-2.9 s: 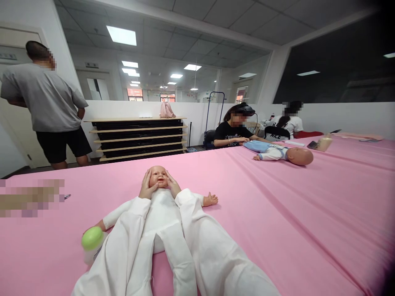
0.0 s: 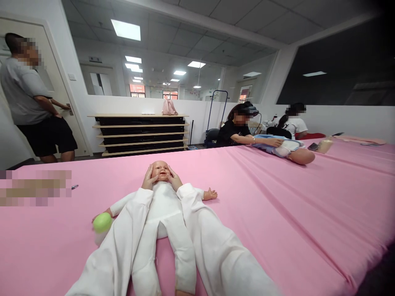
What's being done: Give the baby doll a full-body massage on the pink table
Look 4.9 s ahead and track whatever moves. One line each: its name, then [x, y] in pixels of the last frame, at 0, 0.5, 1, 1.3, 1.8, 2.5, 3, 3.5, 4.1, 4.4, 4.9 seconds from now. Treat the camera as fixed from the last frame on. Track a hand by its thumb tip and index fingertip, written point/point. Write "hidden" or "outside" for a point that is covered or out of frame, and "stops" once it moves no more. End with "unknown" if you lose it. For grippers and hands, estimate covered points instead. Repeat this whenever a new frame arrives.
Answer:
small white lotion bottle with green cap: [103, 228] [103, 228] [103, 228] [104, 221] [124, 215] [129, 219] [107, 224] [105, 232] stops
left hand: [157, 174]/[152, 165] [146, 204]/[145, 196] [133, 222]/[141, 214] [116, 224]/[98, 208] [128, 216]/[118, 203] [133, 220]/[133, 207] [116, 218]/[108, 205] [155, 248]/[167, 230] [158, 258]/[170, 241] [158, 260]/[170, 243] [158, 254]/[170, 237]
right hand: [165, 173]/[166, 165] [174, 200]/[171, 191] [179, 210]/[176, 201] [163, 207]/[157, 202] [148, 211]/[136, 212] [154, 206]/[137, 209] [154, 207]/[137, 211] [159, 210]/[136, 224] [165, 207]/[144, 214] stops

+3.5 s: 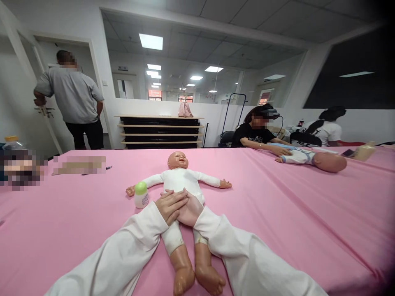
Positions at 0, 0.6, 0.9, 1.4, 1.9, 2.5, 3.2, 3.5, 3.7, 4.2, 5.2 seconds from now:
left hand: [180, 211]/[189, 201] [182, 220]/[192, 208] [182, 220]/[192, 210] [182, 216]/[192, 206] [182, 215]/[191, 205] [182, 217]/[192, 207] [176, 209]/[185, 198] [174, 204]/[183, 193] [178, 188]/[184, 179] [180, 188]/[181, 177] [176, 189]/[183, 181]
right hand: [183, 184]/[164, 193] [187, 184]/[170, 187] [188, 185]/[169, 188] [188, 185]/[169, 189] [188, 186]/[168, 188] [189, 186]/[168, 189] [183, 187]/[171, 188] [180, 186]/[172, 185] [182, 176]/[173, 173] [182, 181]/[176, 178] [189, 192]/[183, 182]

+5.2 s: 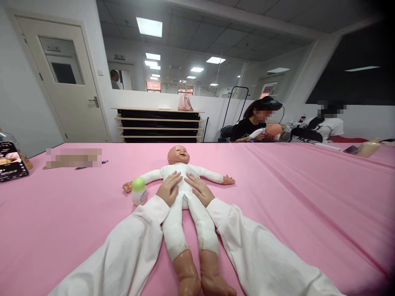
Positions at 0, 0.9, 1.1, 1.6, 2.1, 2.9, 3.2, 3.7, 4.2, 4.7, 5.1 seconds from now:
left hand: [176, 186]/[184, 177] [179, 186]/[184, 183] [180, 187]/[186, 180] [178, 185]/[179, 179] [180, 187]/[184, 178] [175, 189]/[185, 182] [176, 185]/[179, 176] [176, 189]/[187, 185] [178, 187]/[184, 179] [176, 187]/[185, 185] [177, 189]/[186, 186]

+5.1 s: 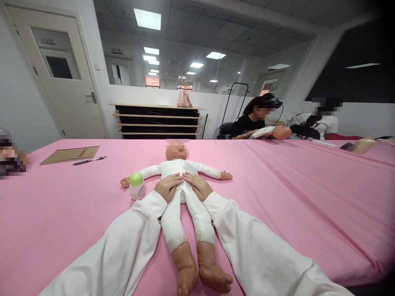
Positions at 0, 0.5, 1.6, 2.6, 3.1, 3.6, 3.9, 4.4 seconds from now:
left hand: [175, 184]/[185, 181] [174, 183]/[184, 177] [178, 183]/[183, 174] [175, 182]/[181, 174] [175, 185]/[184, 184] [171, 181]/[178, 175] [169, 182]/[177, 176] [175, 184]/[185, 180]
right hand: [192, 185]/[182, 177] [190, 183]/[182, 174] [188, 183]/[183, 173] [189, 181]/[187, 171] [189, 182]/[182, 177] [190, 181]/[185, 173] [191, 181]/[186, 179] [189, 182]/[186, 170]

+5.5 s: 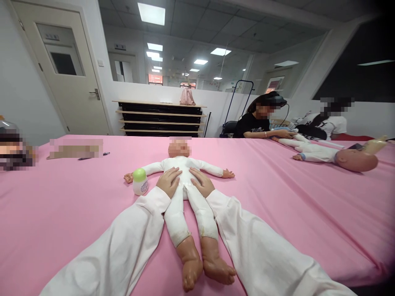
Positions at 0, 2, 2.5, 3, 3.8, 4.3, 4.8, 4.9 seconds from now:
left hand: [178, 178]/[182, 172] [180, 182]/[189, 179] [191, 168]/[194, 164] [181, 179]/[186, 170] [182, 183]/[192, 178] [177, 171]/[179, 165] [176, 165]/[179, 160] [176, 165]/[177, 160]

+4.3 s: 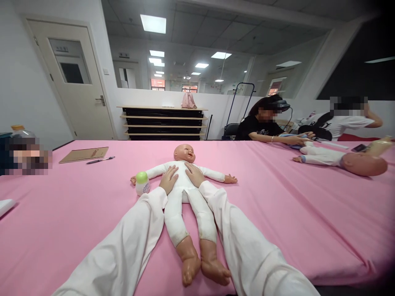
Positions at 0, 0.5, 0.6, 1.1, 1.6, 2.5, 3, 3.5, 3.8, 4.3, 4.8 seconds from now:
left hand: [177, 174]/[179, 168] [176, 168]/[179, 164] [175, 168]/[177, 164] [163, 169]/[161, 165] [172, 169]/[172, 163] [171, 170]/[171, 164] [164, 169]/[163, 162] [164, 171]/[163, 166] [160, 170]/[157, 166] stops
right hand: [186, 170]/[183, 163] [186, 168]/[185, 164] [188, 168]/[188, 163] [202, 170]/[206, 165] [195, 169]/[198, 165] [196, 170]/[198, 166] [202, 168]/[204, 162] [202, 171]/[205, 167] [210, 170]/[213, 169] [216, 171]/[217, 171] [185, 187]/[181, 176]

